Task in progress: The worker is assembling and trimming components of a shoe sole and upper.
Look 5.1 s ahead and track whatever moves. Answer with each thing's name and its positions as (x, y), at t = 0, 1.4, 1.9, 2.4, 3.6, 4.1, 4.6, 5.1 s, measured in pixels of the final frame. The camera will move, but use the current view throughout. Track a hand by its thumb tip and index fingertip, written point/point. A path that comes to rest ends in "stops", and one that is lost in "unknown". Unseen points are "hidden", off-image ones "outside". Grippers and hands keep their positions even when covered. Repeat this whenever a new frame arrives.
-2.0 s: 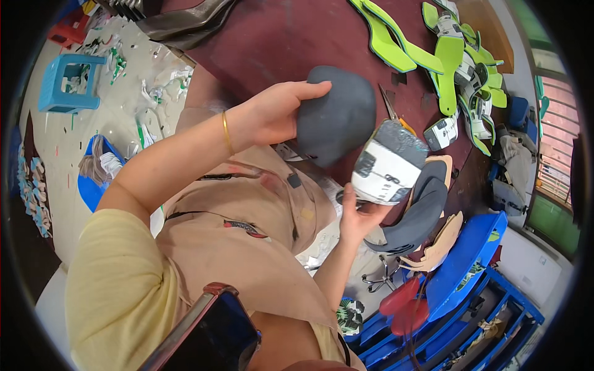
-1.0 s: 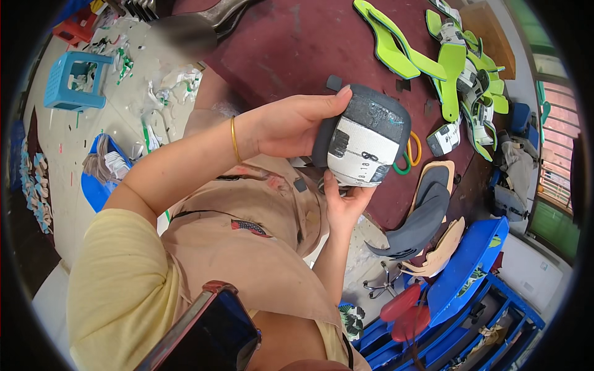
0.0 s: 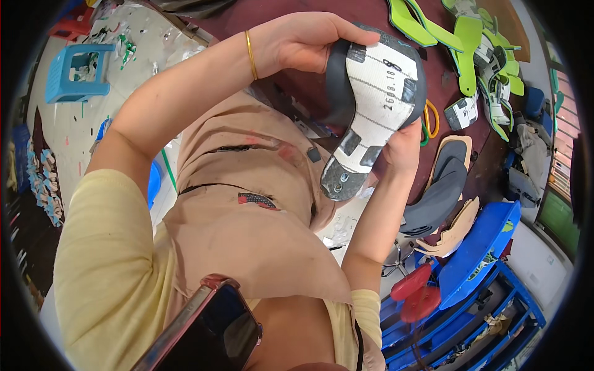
white and green insole board: (376, 107) (367, 96) (368, 113) (373, 93) (384, 95) (381, 95) (373, 101) (376, 95)
dark leather cover piece: (339, 93) (339, 73) (345, 106) (349, 73) (353, 79) (354, 75) (358, 86) (339, 74)
left hand: (375, 35)/(387, 51) (371, 80)/(375, 81) (367, 94)/(368, 100) (372, 101)/(373, 91) (353, 126)/(358, 109) (345, 121)/(347, 101) (339, 127)/(342, 103) (354, 116)/(363, 103)
right hand: (374, 118)/(379, 97) (373, 113)/(368, 93) (398, 112)/(373, 87) (378, 111)/(382, 92) (427, 106)/(431, 102) (427, 105)/(432, 101) (420, 115)/(426, 111) (423, 135)/(424, 125)

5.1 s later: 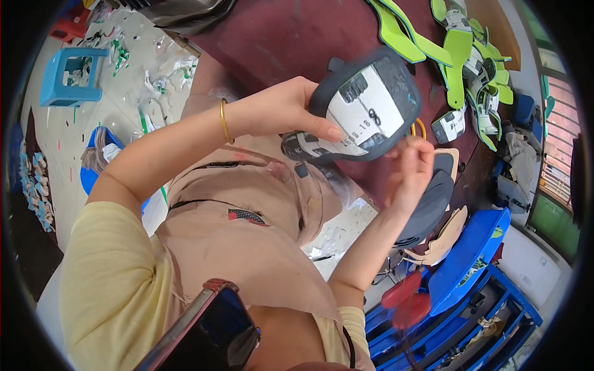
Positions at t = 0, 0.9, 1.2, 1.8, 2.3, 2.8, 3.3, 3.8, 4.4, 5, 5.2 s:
white and green insole board: (362, 116) (361, 145) (361, 157) (362, 140) (372, 137) (362, 127) (358, 141) (362, 132) (351, 93) (352, 103) (353, 104)
dark leather cover piece: (327, 96) (351, 136) (350, 162) (350, 99) (360, 123) (346, 126) (345, 139) (347, 137) (327, 104) stops
left hand: (340, 138)/(349, 123) (364, 113)/(367, 124) (371, 142)/(371, 134) (355, 147)/(351, 139) (351, 131)/(351, 118) (356, 105)/(339, 130) (359, 113)/(348, 126) (363, 109)/(368, 123) (366, 131)/(371, 110) (362, 127)/(360, 135) (359, 134)/(355, 139)
right hand: (408, 154)/(410, 143) (391, 156)/(363, 119) (385, 163)/(353, 132) (372, 152)/(358, 130) (377, 155)/(376, 134) (356, 148)/(361, 135) (365, 146)/(358, 129) (367, 154)/(362, 132) (355, 140)/(358, 126) (365, 127)/(360, 144) (373, 134)/(361, 149)

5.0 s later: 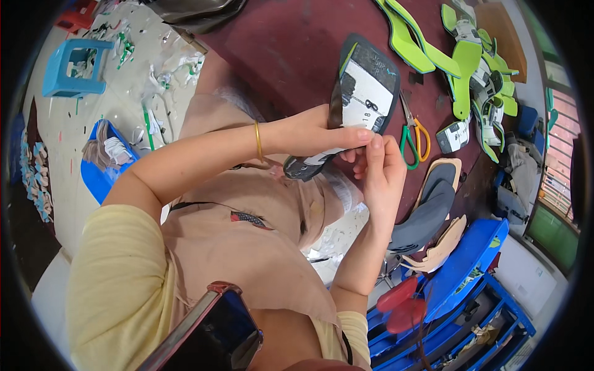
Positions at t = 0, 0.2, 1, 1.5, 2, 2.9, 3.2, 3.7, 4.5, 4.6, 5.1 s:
white and green insole board: (360, 111) (361, 112) (355, 120) (369, 92) (359, 63) (355, 54) (378, 139) (320, 135) (317, 139) (316, 136) (294, 155)
dark leather cover piece: (336, 111) (336, 112) (332, 118) (380, 93) (362, 47) (358, 36) (393, 142) (351, 104) (322, 147) (322, 145) (315, 155)
green and yellow scissors: (412, 128) (412, 128) (412, 128) (412, 128) (412, 128) (412, 128) (412, 128) (412, 128) (412, 128) (412, 128) (399, 159)
left hand: (370, 136)/(366, 144) (366, 143)/(361, 147) (376, 136)/(378, 143) (374, 107)/(350, 126) (381, 121)/(376, 115) (362, 134)/(373, 118) (365, 149)/(356, 120) (368, 135)/(346, 120) (369, 131)/(356, 123) (368, 109)/(357, 111) (359, 72)/(353, 94)
right hand: (372, 135)/(366, 152) (379, 143)/(366, 157) (383, 130)/(364, 122) (370, 141)/(379, 135) (397, 134)/(398, 132) (384, 144)/(392, 140) (426, 175)/(429, 167) (377, 150)/(377, 145) (362, 135)/(362, 132) (395, 135)/(398, 128) (373, 159)/(408, 141)

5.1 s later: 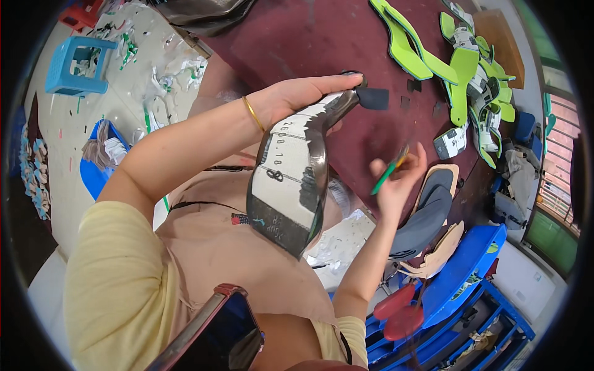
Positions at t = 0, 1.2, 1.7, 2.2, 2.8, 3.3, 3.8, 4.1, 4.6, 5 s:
white and green insole board: (295, 158) (310, 174) (318, 173) (345, 127) (345, 129) (332, 147) (304, 144) (309, 161) (324, 167) (324, 171)
dark leather cover piece: (316, 158) (335, 169) (341, 174) (352, 127) (351, 132) (335, 168) (300, 146) (300, 166) (310, 169) (312, 175)
green and yellow scissors: (397, 163) (364, 149) (370, 150) (416, 122) stops
small gray leather scrap: hidden hidden hidden hidden hidden (358, 142) (356, 140) (352, 127) (346, 104) (346, 104)
left hand: (360, 78)/(354, 99) (365, 103)/(361, 123) (373, 110)/(373, 130) (375, 90)/(377, 99) (372, 89)/(375, 92) (380, 95)/(382, 124) (386, 105)/(379, 127) (377, 115)/(372, 140) (365, 158)/(363, 145) (357, 147)/(358, 137)
right hand: (372, 164)/(407, 146) (339, 154)/(362, 131) (344, 150)/(368, 131) (377, 122)/(378, 135) (369, 124)/(365, 132) (375, 127)/(375, 133) (373, 124)/(374, 147) (413, 128)/(393, 125) (426, 132)/(404, 124) (424, 136)/(406, 133)

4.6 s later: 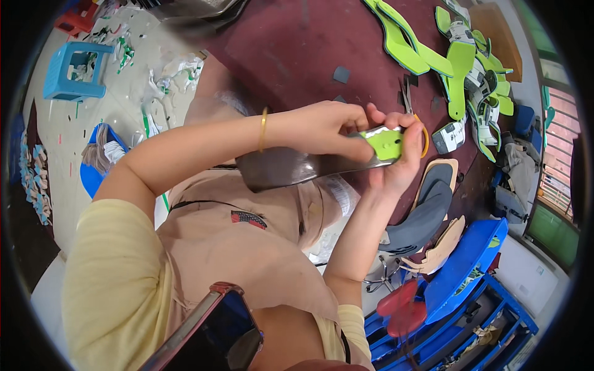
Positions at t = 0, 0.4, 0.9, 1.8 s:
white and green insole board: (320, 164) (321, 168) (314, 171) (361, 116)
dark leather cover piece: (306, 167) (309, 173) (305, 174) (366, 109)
left hand: (361, 154)/(358, 141) (353, 144)/(354, 134) (378, 136)/(366, 168) (363, 124)/(367, 108)
right hand: (422, 127)/(399, 119) (420, 131)/(402, 129) (435, 151)/(418, 141) (379, 122)/(368, 132)

